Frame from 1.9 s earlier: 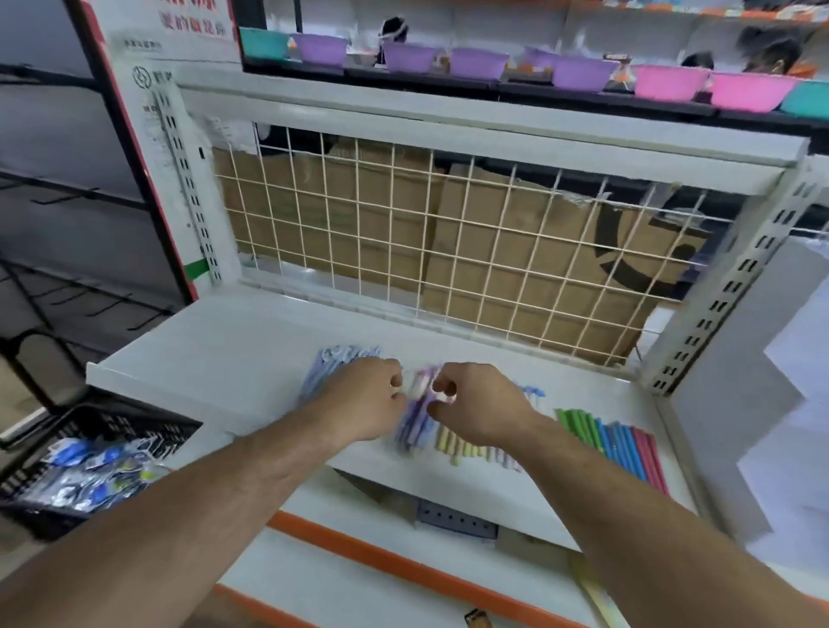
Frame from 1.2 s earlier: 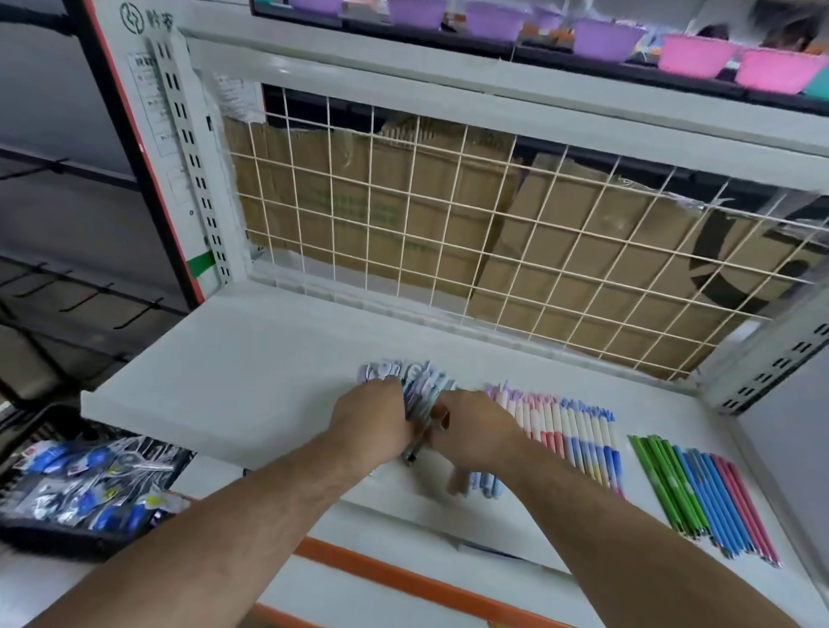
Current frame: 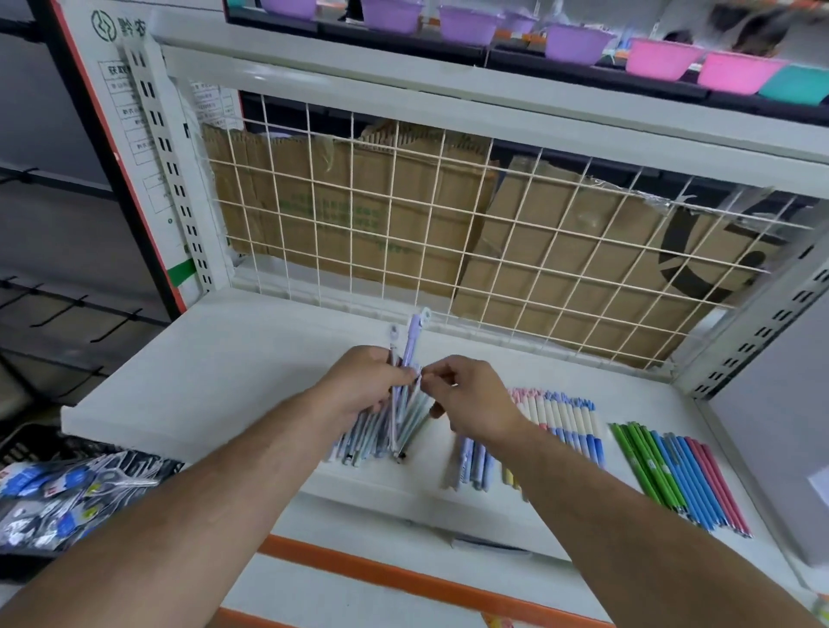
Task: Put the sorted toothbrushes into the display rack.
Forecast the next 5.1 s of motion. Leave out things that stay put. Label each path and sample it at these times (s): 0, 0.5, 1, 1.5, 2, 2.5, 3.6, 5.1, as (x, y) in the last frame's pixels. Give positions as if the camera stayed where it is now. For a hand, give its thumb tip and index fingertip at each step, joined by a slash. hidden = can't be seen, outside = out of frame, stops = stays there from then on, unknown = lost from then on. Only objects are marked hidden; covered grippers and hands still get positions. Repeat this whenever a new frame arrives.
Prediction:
pale toothbrush with green-marked cap: (414, 369) (578, 399) outside outside outside outside outside outside
purple toothbrush: (407, 364) (563, 401) outside outside outside outside outside outside
white toothbrush: (394, 386) (549, 410) outside outside outside outside outside outside
left hand: (412, 373)/(406, 378) (574, 408)/(567, 417) outside outside outside outside outside outside
right hand: (428, 376)/(425, 380) (577, 393)/(578, 405) outside outside outside outside outside outside

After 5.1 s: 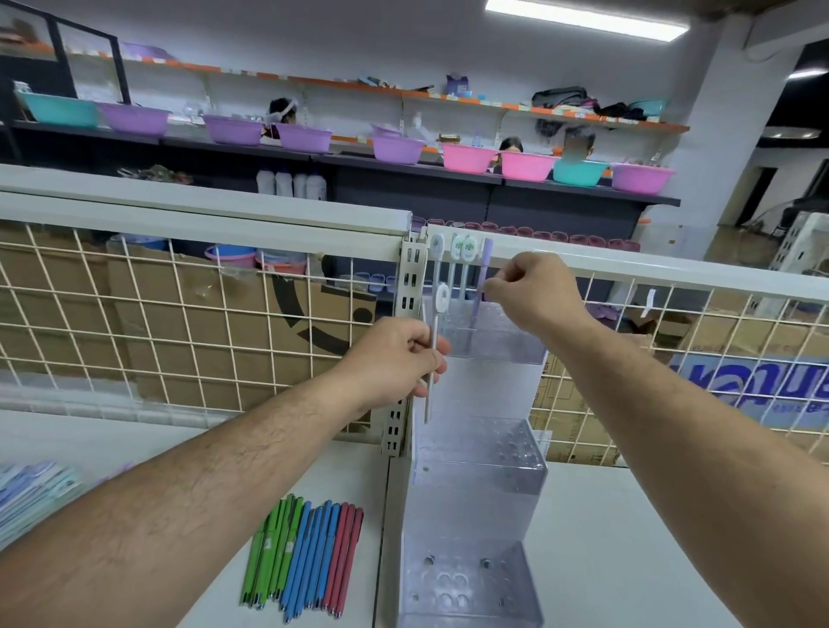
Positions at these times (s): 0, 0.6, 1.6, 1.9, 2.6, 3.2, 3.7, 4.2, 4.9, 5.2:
white toothbrush: (434, 351) (522, 272) (499, 278) (499, 279) (503, 279) (500, 279) (491, 289) stops
left hand: (434, 353)/(446, 349) (474, 364)/(478, 364) (459, 367)/(464, 365) (459, 367)/(464, 366) (459, 369)/(463, 367) (459, 370)/(462, 368) (460, 370)/(462, 363) (448, 401)/(450, 380) (282, 526)/(284, 493) (154, 540)/(165, 510)
right hand: (489, 282)/(494, 292) (526, 261)/(527, 272) (500, 261)/(498, 269) (499, 261)/(500, 269) (507, 262)/(505, 270) (504, 260)/(503, 268) (495, 304)/(500, 309) (479, 358)/(496, 340) (299, 522)/(319, 481) (159, 543)/(196, 497)

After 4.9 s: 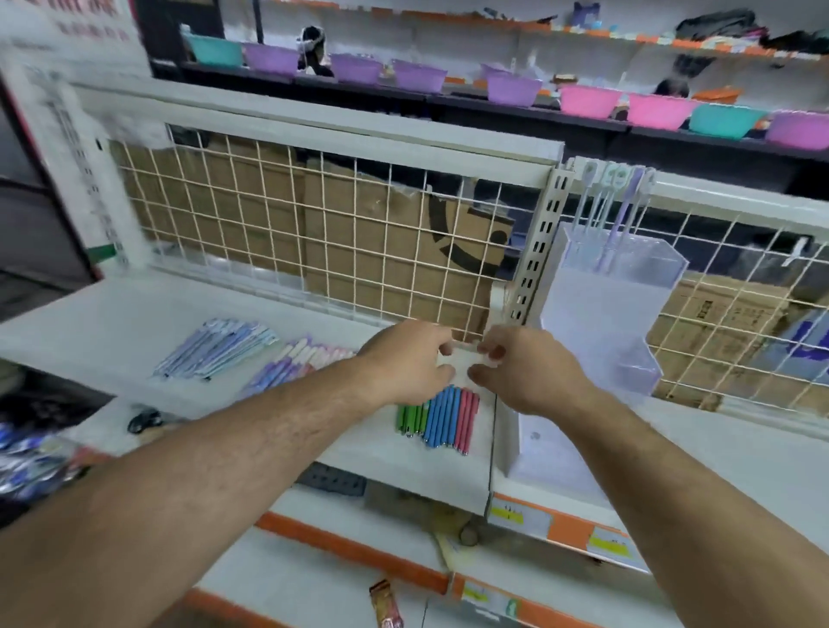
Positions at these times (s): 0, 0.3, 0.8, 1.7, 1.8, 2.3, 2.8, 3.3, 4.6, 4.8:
pale blue toothbrush: hidden hidden hidden hidden hidden (183, 322) (213, 311) (229, 307) (588, 335) (611, 316)
mint green toothbrush: hidden hidden hidden hidden hidden hidden (218, 319) (233, 319) (569, 349) (591, 330)
light blue toothbrush: hidden hidden hidden hidden hidden hidden (214, 321) (227, 321) (563, 351) (583, 332)
pale blue toothbrush with dark tip: hidden hidden hidden hidden hidden hidden (208, 321) (222, 324) (554, 350) (577, 327)
left hand: (455, 365)/(451, 348) (368, 360)/(369, 346) (207, 340)/(208, 337) (197, 350)/(190, 350) (199, 347)/(192, 349) (186, 335)/(178, 338) (215, 324)/(215, 332) (234, 321)/(236, 329) (577, 356)/(572, 360) (599, 337)/(592, 338)
right hand: (468, 363)/(477, 344) (375, 360)/(390, 341) (228, 350)/(246, 341) (212, 335)/(220, 334) (214, 335)/(224, 335) (218, 340)/(227, 338) (235, 355)/(238, 359) (250, 347)/(246, 356) (586, 343)/(588, 350) (609, 318)/(609, 327)

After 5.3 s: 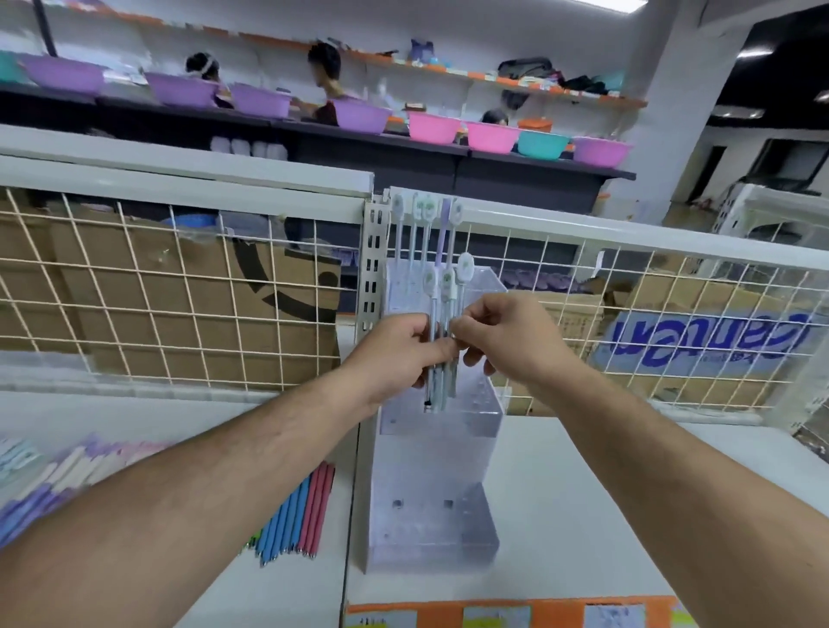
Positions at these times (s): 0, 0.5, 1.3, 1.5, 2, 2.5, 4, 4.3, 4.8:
pale blue toothbrush: (459, 321) (503, 244) (467, 236) stops
mint green toothbrush: (444, 339) (448, 339) (441, 337) (439, 337) (439, 337) (446, 334) (483, 243) stops
light blue toothbrush: (438, 341) (451, 341) (442, 339) (439, 339) (439, 339) (442, 341) (441, 337) (467, 310) (520, 219)
left hand: (452, 342)/(448, 346) (456, 343)/(457, 341) (452, 343)/(447, 347) (449, 343)/(440, 351) (449, 343)/(450, 348) (457, 344)/(458, 339) (448, 343)/(453, 344) (455, 332)/(465, 340) (437, 327)/(458, 339)
right hand: (454, 322)/(463, 333) (502, 244)/(504, 254) (470, 237)/(471, 245) (467, 242)/(470, 250) (459, 250)/(484, 268) (448, 321)/(465, 329) (451, 306)/(468, 320) (461, 297)/(469, 308) (520, 201)/(521, 212)

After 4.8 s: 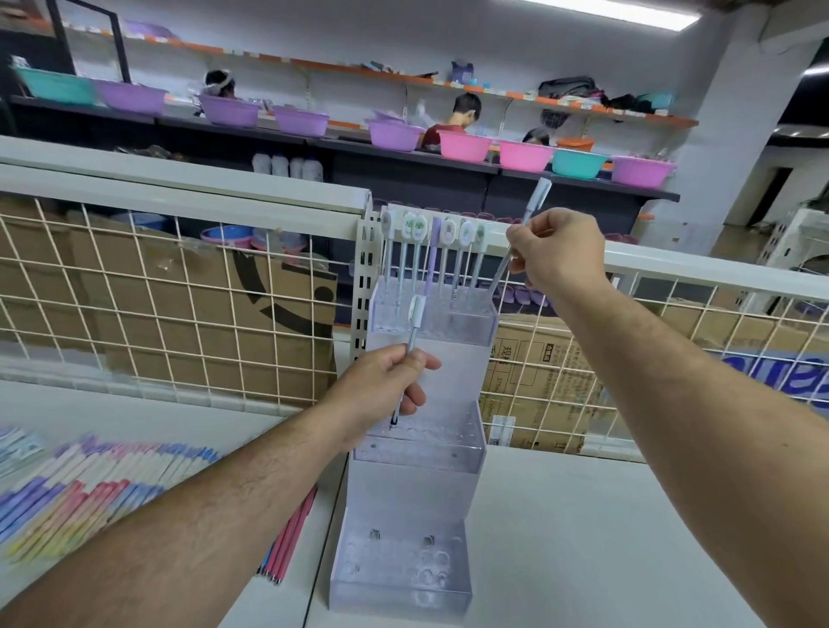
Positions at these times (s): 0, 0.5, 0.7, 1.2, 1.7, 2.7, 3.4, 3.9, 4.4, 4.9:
light blue toothbrush: (516, 241) (509, 238) (496, 255) (493, 263) (485, 270) hidden hidden (473, 268) hidden hidden
pale blue toothbrush with dark tip: (407, 361) (404, 360) (405, 358) (405, 359) (404, 362) (413, 215) (385, 269) (387, 269) hidden hidden
left hand: (419, 351)/(440, 365) (416, 349)/(437, 364) (416, 350)/(438, 363) (416, 349)/(437, 363) (417, 352)/(438, 365) (371, 365)/(380, 353) (357, 368)/(364, 365) (364, 370)/(369, 352) (344, 439)/(347, 421) (196, 524)/(195, 492)
right hand: (514, 222)/(516, 234) (514, 222)/(511, 232) (493, 245)/(494, 255) (494, 253)/(491, 262) (488, 278)/(493, 287) (421, 201)/(421, 214) (396, 260)/(403, 282) (393, 334)/(402, 329) (386, 434)/(398, 406) (232, 511)/(254, 477)

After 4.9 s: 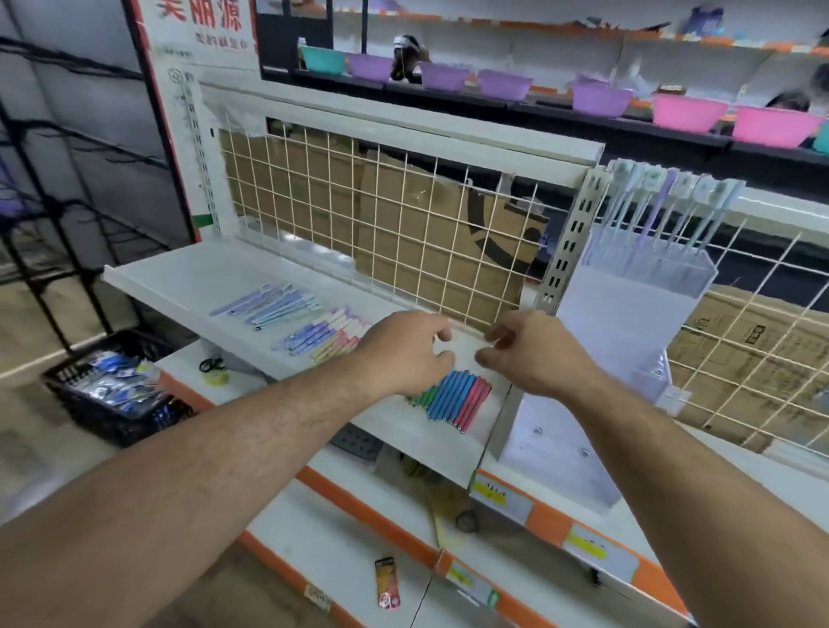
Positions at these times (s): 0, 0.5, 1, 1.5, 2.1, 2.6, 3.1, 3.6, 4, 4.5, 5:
lavender toothbrush with dark tip: hidden hidden hidden hidden (261, 294) (255, 282) (294, 268) (380, 307) (473, 313) (562, 282) (662, 209)
bunch of white and lavender toothbrushes: hidden hidden hidden hidden (251, 301) (246, 290) (279, 279) (359, 324) (450, 331) (543, 296) (586, 301)
left hand: (453, 351)/(449, 336) (287, 315)/(290, 309) (254, 290)/(256, 291) (262, 294)/(240, 293) (255, 297)/(249, 295) (254, 284)/(250, 284) (297, 275)/(288, 275) (381, 314)/(374, 318) (467, 318)/(462, 323) (560, 284)/(554, 286) (605, 283)/(603, 289)
right hand: (476, 350)/(487, 338) (302, 320)/(316, 312) (270, 293)/(279, 289) (268, 283)/(274, 282) (266, 277)/(275, 280) (260, 283)/(267, 285) (298, 265)/(295, 273) (385, 297)/(389, 310) (478, 303)/(482, 316) (568, 274)/(570, 274) (665, 204)/(664, 208)

